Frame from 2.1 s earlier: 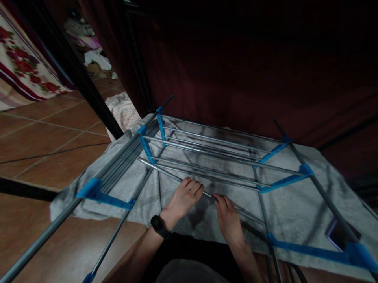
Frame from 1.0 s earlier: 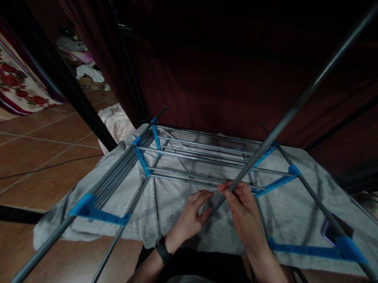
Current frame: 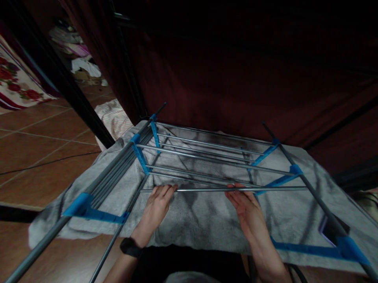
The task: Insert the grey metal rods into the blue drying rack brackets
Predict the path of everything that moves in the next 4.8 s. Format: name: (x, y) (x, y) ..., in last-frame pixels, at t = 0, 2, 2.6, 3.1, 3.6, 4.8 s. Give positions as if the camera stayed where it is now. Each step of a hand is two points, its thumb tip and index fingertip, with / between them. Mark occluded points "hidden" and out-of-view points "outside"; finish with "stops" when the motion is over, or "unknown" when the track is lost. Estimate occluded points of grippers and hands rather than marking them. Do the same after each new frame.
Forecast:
grey metal rod: (220, 189) (203, 200) (203, 198) (205, 200) (204, 199) (203, 194)
left hand: (165, 198)/(178, 188) (169, 198)/(177, 191) (165, 195)/(172, 190) stops
right hand: (238, 192)/(238, 187) (246, 212)/(247, 209) unknown

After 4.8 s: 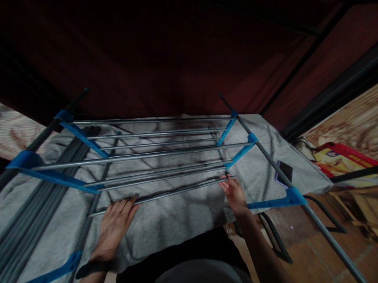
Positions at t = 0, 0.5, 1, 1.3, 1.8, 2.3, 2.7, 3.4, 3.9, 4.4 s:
grey metal rod: (174, 191) (181, 188) (180, 193) (184, 192) (182, 198) (180, 197) stops
left hand: (137, 207)/(136, 201) (126, 212)/(127, 205) (129, 220)/(129, 214) (133, 218)/(133, 211) (140, 215)/(139, 213) (139, 213)/(140, 205) (142, 212)/(140, 207) (145, 208)/(148, 204) stops
right hand: (228, 178)/(229, 178) (241, 169)/(238, 168) (241, 169)/(240, 171) (244, 171)/(240, 171) (243, 176)/(242, 179) (242, 178)/(238, 179) (223, 182)/(223, 179) (216, 186)/(217, 185) stops

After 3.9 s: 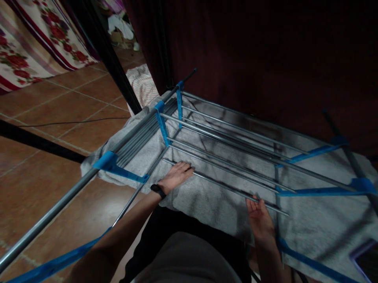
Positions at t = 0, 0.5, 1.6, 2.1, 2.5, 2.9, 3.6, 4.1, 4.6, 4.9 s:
grey metal rod: (219, 184) (217, 184) (216, 180) (216, 181) (216, 182) (216, 183) (215, 183) (222, 179) (227, 173) (228, 172)
right hand: (261, 200)/(260, 200) (260, 199)/(258, 201) (259, 200)/(257, 202) (258, 199)/(257, 201) (259, 199)/(257, 201) (260, 199)/(257, 201) (261, 199)/(257, 201) (269, 189)/(263, 193) (279, 179)/(273, 180) (280, 178)/(275, 178)

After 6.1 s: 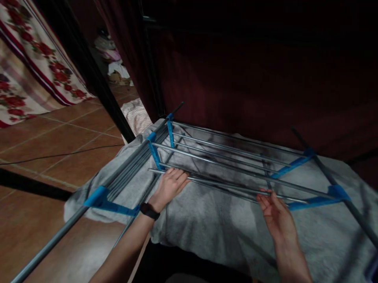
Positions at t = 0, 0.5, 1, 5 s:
grey metal rod: (220, 185) (222, 180) (223, 179) (217, 175)
left hand: (190, 180)/(188, 179) (192, 173)/(190, 172) (193, 171)/(189, 171) (143, 139)/(152, 151)
right hand: (272, 193)/(270, 195) (272, 192)/(269, 190) (272, 191)/(267, 190) (159, 159)/(158, 158)

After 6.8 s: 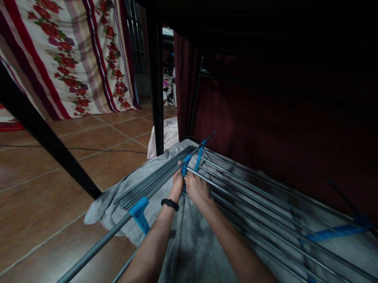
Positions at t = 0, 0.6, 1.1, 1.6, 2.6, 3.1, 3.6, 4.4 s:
right hand: (186, 178)/(187, 175) (188, 179)/(185, 177) (187, 179)/(185, 177) (188, 178)/(187, 172) (210, 182)/(206, 176) (209, 180)/(207, 173) (231, 161)/(228, 159) (227, 163)/(225, 162)

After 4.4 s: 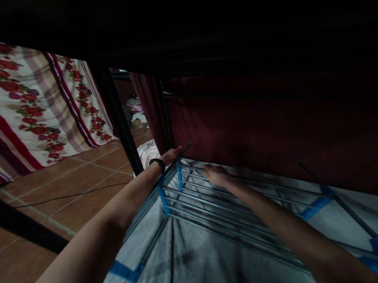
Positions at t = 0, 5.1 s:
left hand: (183, 143)/(182, 147) (289, 183)/(285, 190)
right hand: (204, 172)/(203, 172) (313, 179)/(303, 181)

